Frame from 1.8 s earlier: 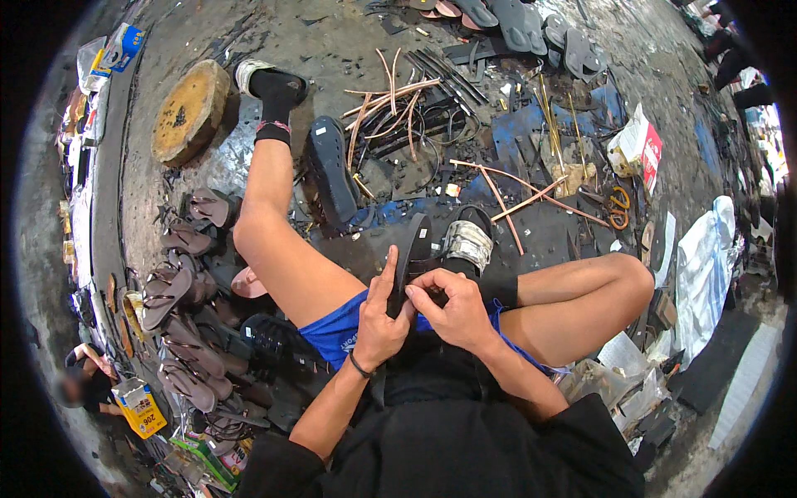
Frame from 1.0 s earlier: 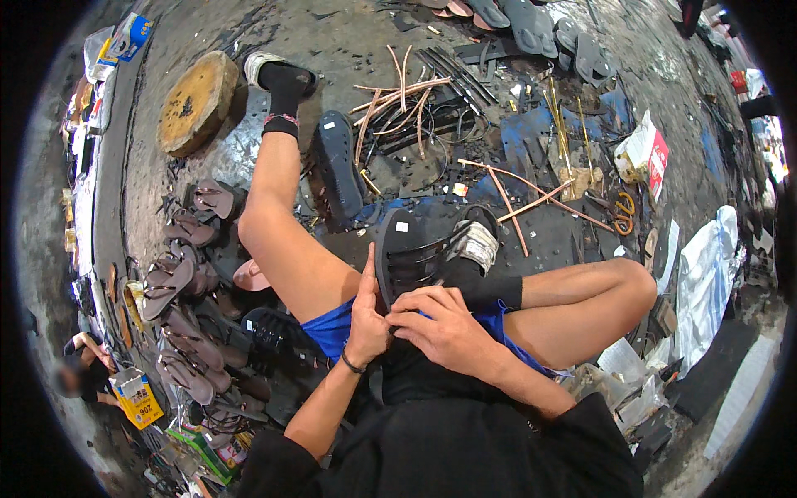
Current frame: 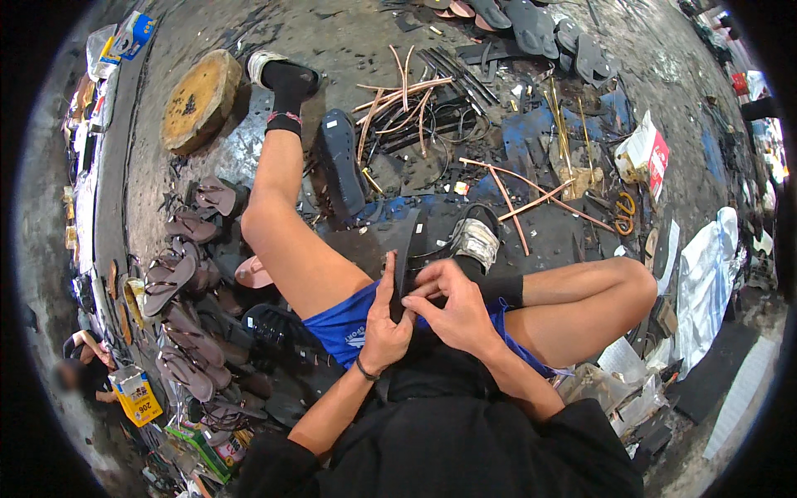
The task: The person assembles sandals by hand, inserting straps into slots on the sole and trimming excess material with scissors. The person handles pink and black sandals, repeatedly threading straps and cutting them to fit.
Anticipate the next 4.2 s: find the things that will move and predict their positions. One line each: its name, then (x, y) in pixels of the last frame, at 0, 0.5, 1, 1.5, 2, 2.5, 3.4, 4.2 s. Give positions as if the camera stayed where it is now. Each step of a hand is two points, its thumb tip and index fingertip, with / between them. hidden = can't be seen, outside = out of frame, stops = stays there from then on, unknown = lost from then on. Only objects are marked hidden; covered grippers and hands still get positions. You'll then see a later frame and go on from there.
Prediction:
black sandal with glossy straps: (406, 265) (425, 220) (430, 219) (416, 227) (414, 230) (383, 218) (416, 238) (421, 228)
left hand: (413, 305)/(387, 255) (393, 244)/(378, 198) (377, 214)/(370, 178) (361, 202)/(364, 178) (366, 217)/(368, 188) (417, 243)/(371, 199) (427, 271)/(394, 225) (431, 260)/(400, 215)
right hand: (409, 301)/(418, 286) (452, 242)/(456, 212) (456, 240)/(461, 202) (450, 253)/(456, 208) (450, 255)/(451, 212) (486, 221)/(504, 194) (451, 222)/(458, 204) (469, 216)/(477, 199)

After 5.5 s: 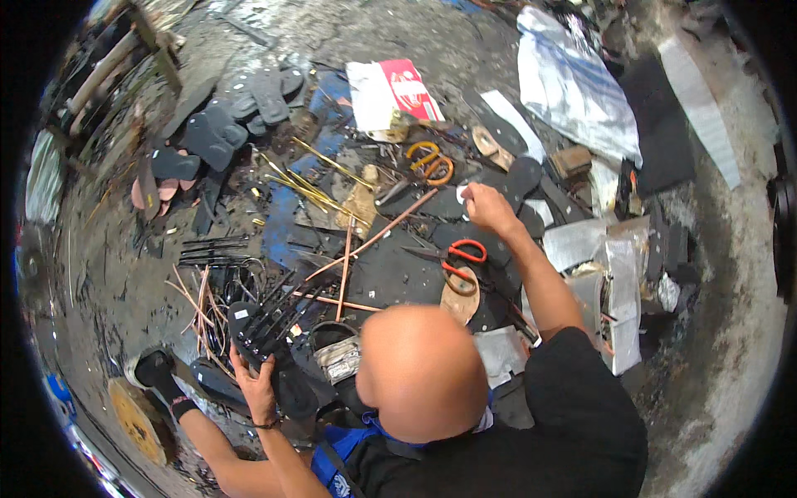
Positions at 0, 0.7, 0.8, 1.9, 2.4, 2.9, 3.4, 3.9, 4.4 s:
black sandal with glossy straps: (268, 352) (257, 392) (260, 406) (273, 471) (272, 471) (275, 468) (275, 470) stops
red-handled scissors: (448, 260) (506, 230) (555, 195) (326, 457) (324, 459) (326, 452) (314, 469) (310, 487) (314, 491)
left hand: (270, 358)/(237, 335) (268, 402)/(212, 367) (272, 418)/(211, 382) (298, 490)/(224, 447) (299, 497)/(226, 450) (299, 490)/(226, 444) (301, 494)/(229, 447) (301, 497)/(226, 453) outside/(226, 458)
right hand: (469, 201)/(467, 194) (487, 218)/(490, 220) (516, 212)/(524, 207) (367, 446)/(356, 404) (373, 457)/(364, 406) (372, 443)/(368, 402) (359, 448)/(343, 402) (356, 456)/(345, 411) (363, 458)/(351, 415)

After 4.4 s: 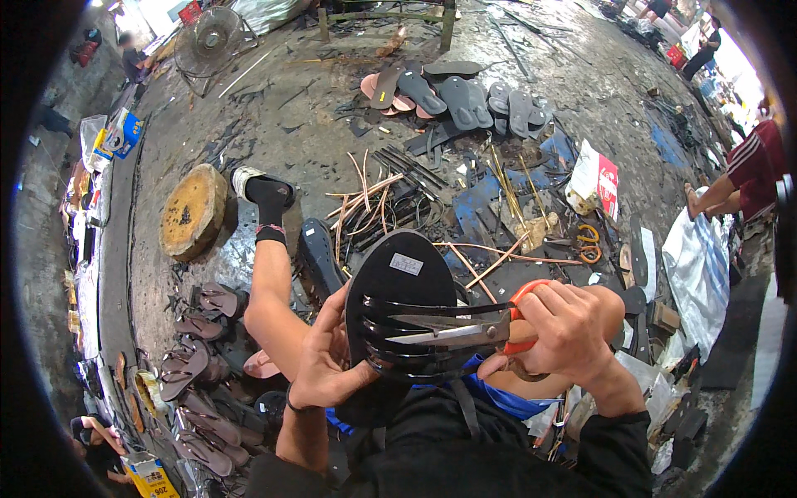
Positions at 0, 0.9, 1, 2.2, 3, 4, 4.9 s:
black sandal with glossy straps: (394, 324) (384, 309) (375, 310) (364, 297) (363, 295) (362, 302) (374, 330)
red-handled scissors: (493, 330) (538, 249) (539, 270) stops
left hand: (388, 367)/(361, 278) (385, 326)/(353, 271) (378, 323)/(347, 277) (376, 304)/(323, 280) (368, 309)/(361, 289) (374, 319)/(345, 291) (388, 353)/(341, 332)
right hand: (484, 361)/(524, 312) (537, 246)/(550, 229) (521, 243)/(532, 214) (406, 315)/(404, 297) (418, 282)/(421, 270) (430, 299)/(430, 280) (424, 318)/(429, 302)

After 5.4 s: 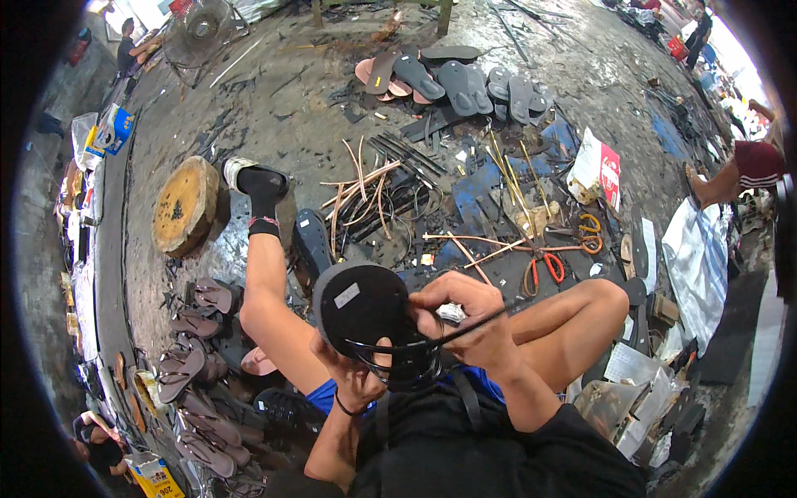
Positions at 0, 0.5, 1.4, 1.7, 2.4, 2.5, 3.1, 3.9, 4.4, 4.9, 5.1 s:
black sandal with glossy straps: (374, 324) (360, 305) (380, 315) (387, 316) (390, 322) (393, 329) (396, 328) (400, 313) (391, 306) (355, 302) (353, 281)
left hand: (383, 345)/(333, 320) (375, 324)/(317, 291) (388, 339)/(340, 310) (382, 332)/(339, 302) (388, 322)/(360, 281) (391, 324)/(372, 287) (394, 323)/(379, 289) (402, 310)/(368, 271) (393, 305)/(360, 267) (377, 328)/(364, 306) (376, 313)/(345, 281)
right hand: (418, 316)/(420, 300) (471, 277)/(493, 252) (421, 305)/(417, 288) (413, 295)/(417, 280) (443, 276)/(431, 232) (430, 294)/(415, 278) (439, 290)/(424, 277) (431, 301)/(409, 280) (425, 295)/(409, 277) (410, 333)/(412, 318) (398, 327)/(404, 300)

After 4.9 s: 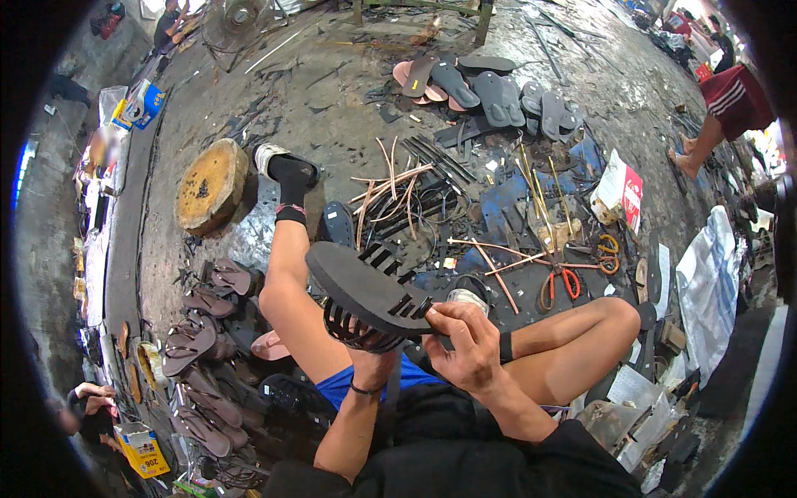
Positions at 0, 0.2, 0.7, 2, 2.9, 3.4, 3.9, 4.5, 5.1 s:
black sandal with glossy straps: (376, 296) (377, 275) (273, 407) hidden (296, 398) stops
black slotted sandal sole: (336, 227) (336, 227) (336, 227) (405, 294) (404, 281) (405, 308) (411, 312) (401, 319) (394, 319)
glossy black multi-band strap: (442, 161) (442, 161) hidden (442, 144) (403, 307) (406, 337) (402, 342) (386, 343) (390, 352)
left hand: (392, 325)/(382, 303) (395, 309)/(367, 276) (281, 419)/(253, 420) (407, 306)/(389, 298) (406, 295)/(384, 259) (405, 329)/(380, 293) (408, 343)/(391, 305) (404, 342)/(378, 305) (399, 349)/(371, 310)
right hand: (427, 331)/(432, 315) (416, 324)/(426, 298) (355, 307)/(357, 288) (456, 150)/(457, 145) (418, 289)/(419, 281) (406, 323)/(409, 320) (406, 326)/(411, 324) (395, 344)/(394, 330) (393, 344)/(400, 343)

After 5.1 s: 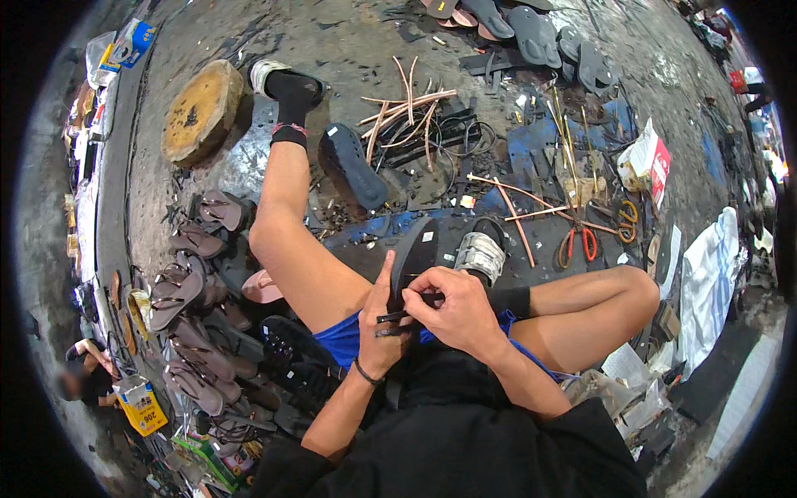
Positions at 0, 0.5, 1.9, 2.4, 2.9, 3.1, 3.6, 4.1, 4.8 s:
black slotted sandal sole: (413, 268) (414, 267) (395, 275) (400, 278) (406, 273) (392, 253) (419, 245) (407, 253) (403, 255)
glossy black multi-band strap: (411, 314) (404, 305) (417, 266) (424, 273) (441, 262) (407, 220) (462, 197) (444, 203) (436, 203)
left hand: (412, 300)/(384, 252) (414, 309)/(389, 259) (405, 302)/(366, 256) (412, 314)/(372, 268) (414, 308)/(375, 264) (400, 276)/(359, 237) (384, 265)/(377, 231) (354, 227)/(357, 206) (351, 235)/(360, 208)
right hand: (408, 296)/(415, 294) (409, 303)/(411, 285) (420, 310)/(413, 289) (409, 315)/(414, 311) (410, 305)/(417, 292) (443, 277)/(466, 246) (444, 279)/(449, 245) (434, 292)/(437, 257) (430, 294)/(433, 254)

